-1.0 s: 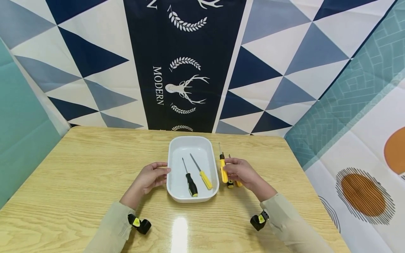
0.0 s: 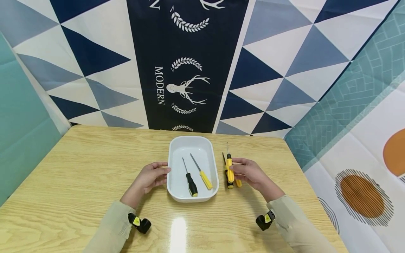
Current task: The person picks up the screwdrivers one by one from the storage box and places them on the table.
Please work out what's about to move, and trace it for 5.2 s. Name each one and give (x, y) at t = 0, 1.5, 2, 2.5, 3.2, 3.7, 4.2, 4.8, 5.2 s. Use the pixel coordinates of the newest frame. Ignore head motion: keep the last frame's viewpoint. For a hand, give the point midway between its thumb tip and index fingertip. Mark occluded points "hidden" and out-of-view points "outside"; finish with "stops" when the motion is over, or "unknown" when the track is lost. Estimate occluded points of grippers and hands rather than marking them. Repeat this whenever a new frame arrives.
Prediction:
yellow screwdriver with black collar: (230, 167) (245, 170) stops
left hand: (176, 167) (176, 167) (176, 167) (176, 167) (176, 167) (171, 163) (174, 159) (190, 161) (195, 164)
right hand: (238, 163) (252, 168) (252, 171) (249, 172) (249, 169) (243, 162) (230, 161) (221, 162) (220, 163)

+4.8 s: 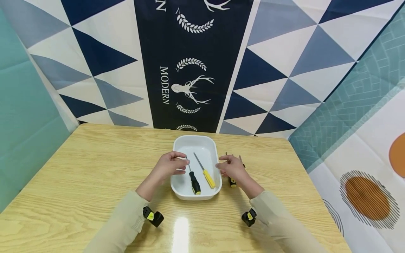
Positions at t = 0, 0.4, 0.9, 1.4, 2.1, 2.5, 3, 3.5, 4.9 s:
black-handled screwdriver: (194, 179) (194, 179) (194, 179) (194, 179) (194, 179) (195, 179) (195, 178) (197, 177) (201, 168)
left hand: (194, 159) (198, 162) (201, 167) (201, 173) (201, 180) (200, 179) (200, 178) (205, 179) (209, 167)

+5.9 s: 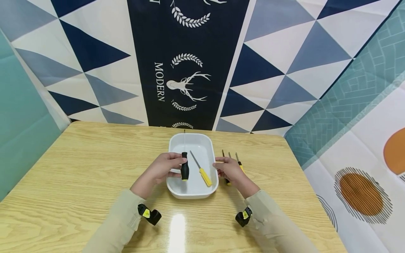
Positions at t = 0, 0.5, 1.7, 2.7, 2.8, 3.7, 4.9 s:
black-handled screwdriver: (185, 160) (176, 158) (147, 163) (122, 167) (121, 168) (117, 167) (117, 168)
left hand: (192, 160) (184, 158) (152, 160) (128, 165) (127, 166) (124, 166) (123, 167)

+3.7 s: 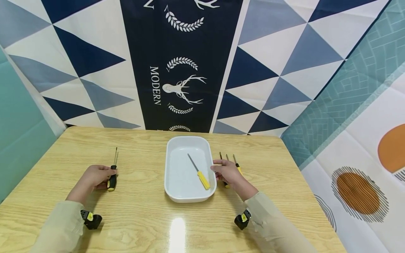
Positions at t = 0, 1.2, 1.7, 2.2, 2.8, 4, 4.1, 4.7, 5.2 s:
left hand: (120, 171) (120, 172) (120, 172) (118, 170) (117, 160) (132, 156) (132, 156) (135, 157) (139, 157)

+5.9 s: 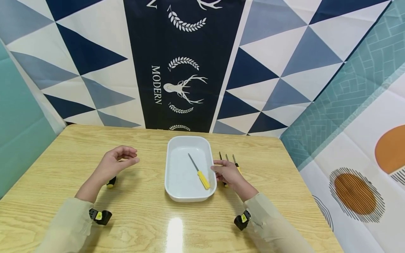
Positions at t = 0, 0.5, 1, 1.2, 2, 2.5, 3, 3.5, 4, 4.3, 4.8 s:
left hand: (144, 156) (147, 155) (150, 155) (152, 155) (158, 156) (163, 157) (173, 157) (184, 160) (190, 163) (193, 165) (200, 168)

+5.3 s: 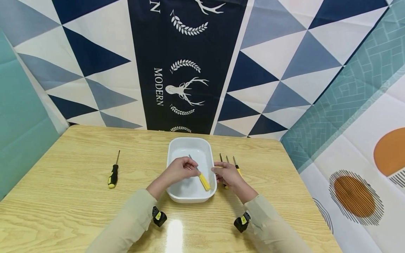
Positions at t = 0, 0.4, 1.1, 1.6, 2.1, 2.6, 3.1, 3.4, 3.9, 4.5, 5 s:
yellow-handled screwdriver: (201, 175) (201, 175) (201, 175) (201, 175) (201, 175) (201, 175) (202, 177) (201, 176) (200, 175) (199, 169) (198, 165)
left hand: (205, 170) (207, 171) (206, 174) (207, 175) (209, 177) (209, 178) (208, 177) (207, 178) (206, 176) (206, 171) (205, 168)

